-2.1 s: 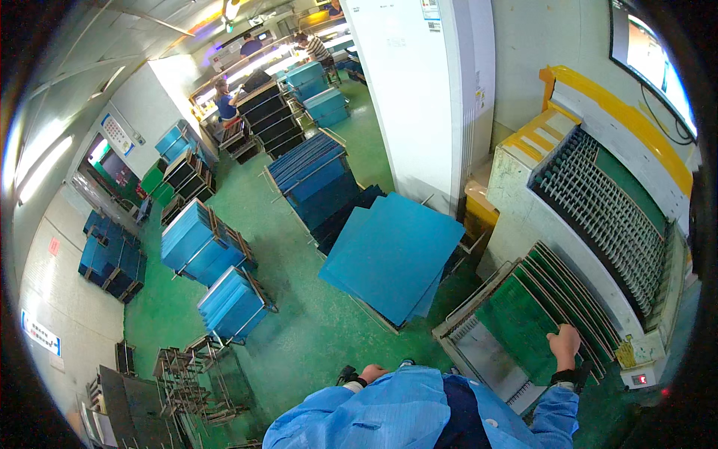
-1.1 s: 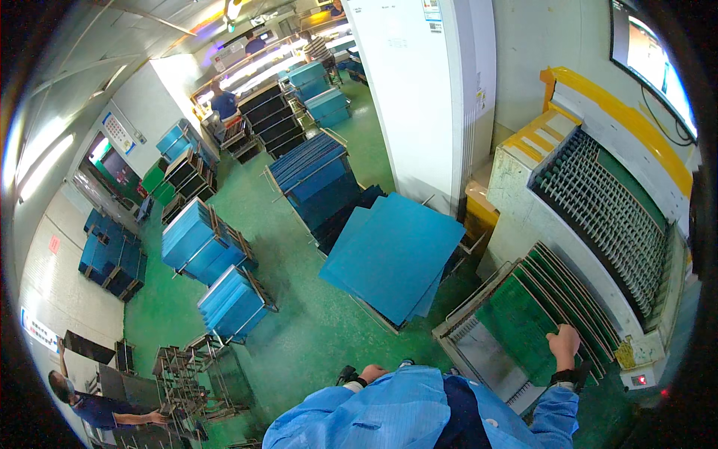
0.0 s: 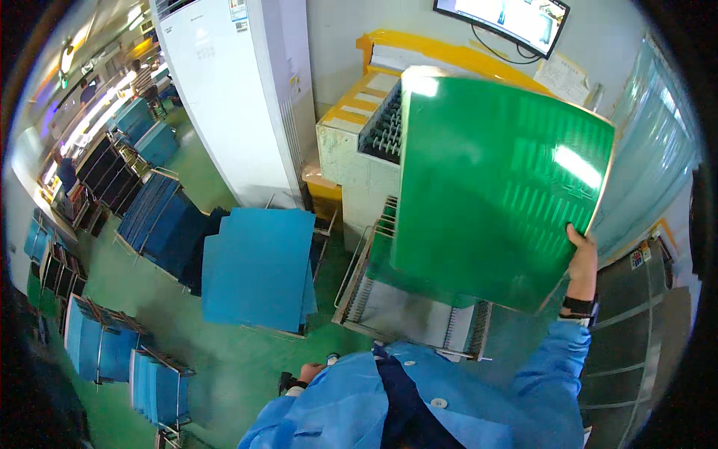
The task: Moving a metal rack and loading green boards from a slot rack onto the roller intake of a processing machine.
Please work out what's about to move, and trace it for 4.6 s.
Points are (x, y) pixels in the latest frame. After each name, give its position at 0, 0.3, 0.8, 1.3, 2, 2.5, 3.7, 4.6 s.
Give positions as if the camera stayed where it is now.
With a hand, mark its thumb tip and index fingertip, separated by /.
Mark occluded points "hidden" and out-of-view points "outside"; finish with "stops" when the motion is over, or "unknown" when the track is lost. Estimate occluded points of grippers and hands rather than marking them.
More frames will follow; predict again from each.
green circuit board: (499, 189) (486, 169) (475, 143) (477, 124) (467, 122) (440, 140) stops
left hand: (326, 365)/(320, 367) (321, 369)/(316, 370) (315, 380)/(311, 382) (319, 371)/(313, 374) (319, 379)/(314, 382) (327, 369)/(323, 373) (316, 371)/(314, 375) (312, 372)/(311, 377)
right hand: (565, 229)/(563, 221) (532, 214)/(531, 209) (490, 186)/(492, 188) (470, 180)/(467, 185) (456, 168)/(464, 159) (455, 169)/(459, 158) (433, 258)/(434, 245) (443, 256)/(445, 248)

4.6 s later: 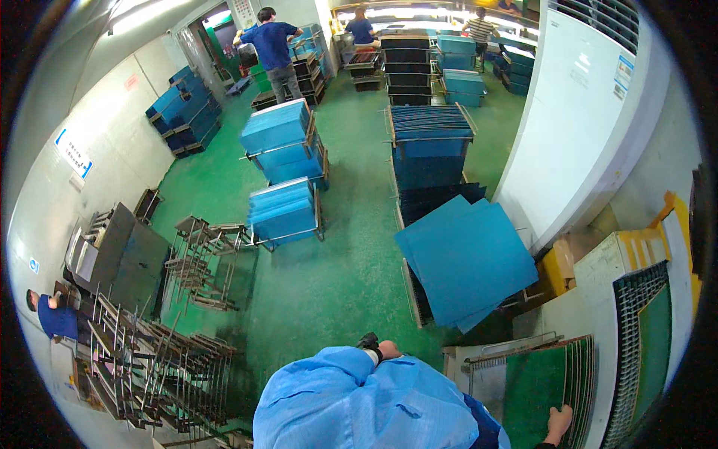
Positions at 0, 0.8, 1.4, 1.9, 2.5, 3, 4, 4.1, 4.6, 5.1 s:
green circuit board: (534, 395) (534, 395) (534, 395) (534, 395) (534, 395) (532, 395) (589, 413) (600, 409) (613, 397) (630, 378)

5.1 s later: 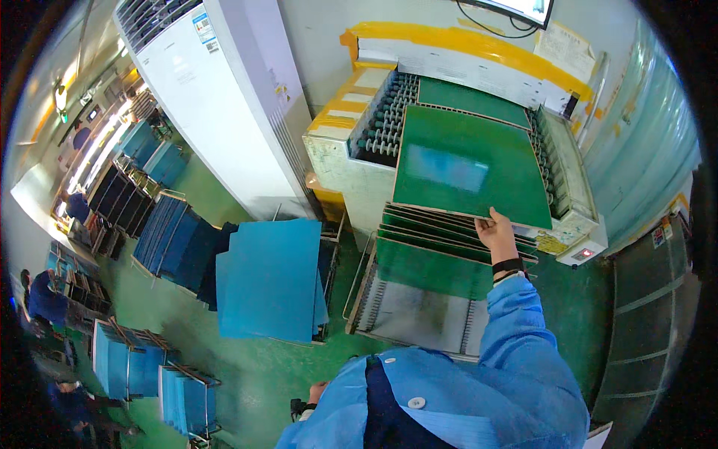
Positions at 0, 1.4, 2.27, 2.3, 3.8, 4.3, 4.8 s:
green circuit board: (469, 164) (480, 155) (348, 214) stops
right hand: (494, 207)/(493, 208) (488, 199)/(487, 204) (456, 255)/(459, 245) (458, 257)/(462, 247) (454, 259)/(459, 245) (456, 256)/(462, 242) (456, 259)/(462, 248)

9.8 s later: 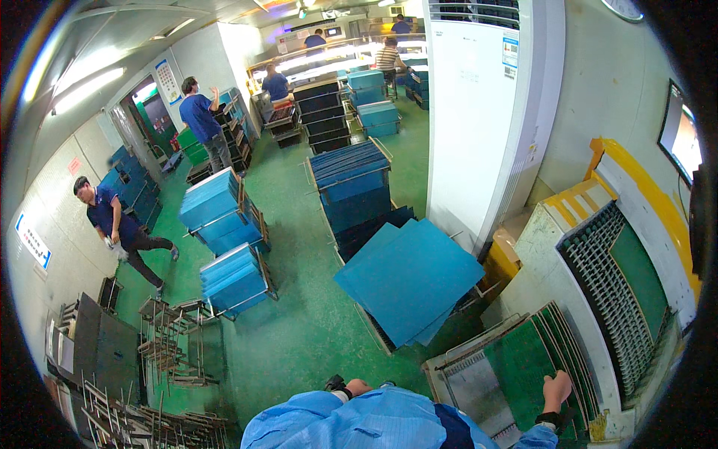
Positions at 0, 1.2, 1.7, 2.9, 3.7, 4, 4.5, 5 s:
green circuit board: (522, 370) (522, 370) (519, 371) (616, 343) (628, 320) (629, 312) (622, 310) (620, 311)
left hand: (372, 390)/(366, 390) (373, 391)/(366, 391) (372, 392)/(366, 392) (387, 386)/(382, 385) (379, 381)/(374, 379) (379, 382)/(373, 381) (385, 385)/(379, 384) (384, 388)/(378, 388)
right hand: (548, 380)/(557, 379) (548, 381)/(560, 376) (549, 383)/(561, 377) (633, 388)/(637, 383) (609, 364)/(606, 365) (604, 359)/(601, 359) (607, 354)/(603, 354) (607, 353)/(602, 352)

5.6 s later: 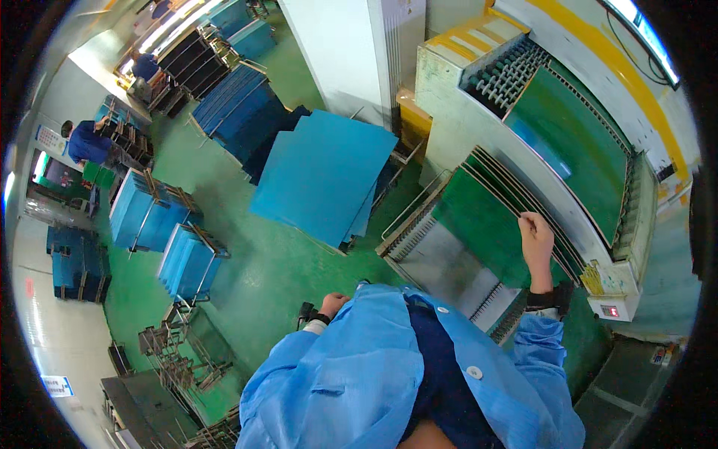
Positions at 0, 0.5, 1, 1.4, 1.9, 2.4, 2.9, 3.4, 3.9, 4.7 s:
left hand: (349, 298)/(345, 299) (346, 304)/(341, 306) (342, 303)/(338, 304) (337, 305)/(334, 308) (335, 308)/(334, 307) (335, 303)/(333, 305) stops

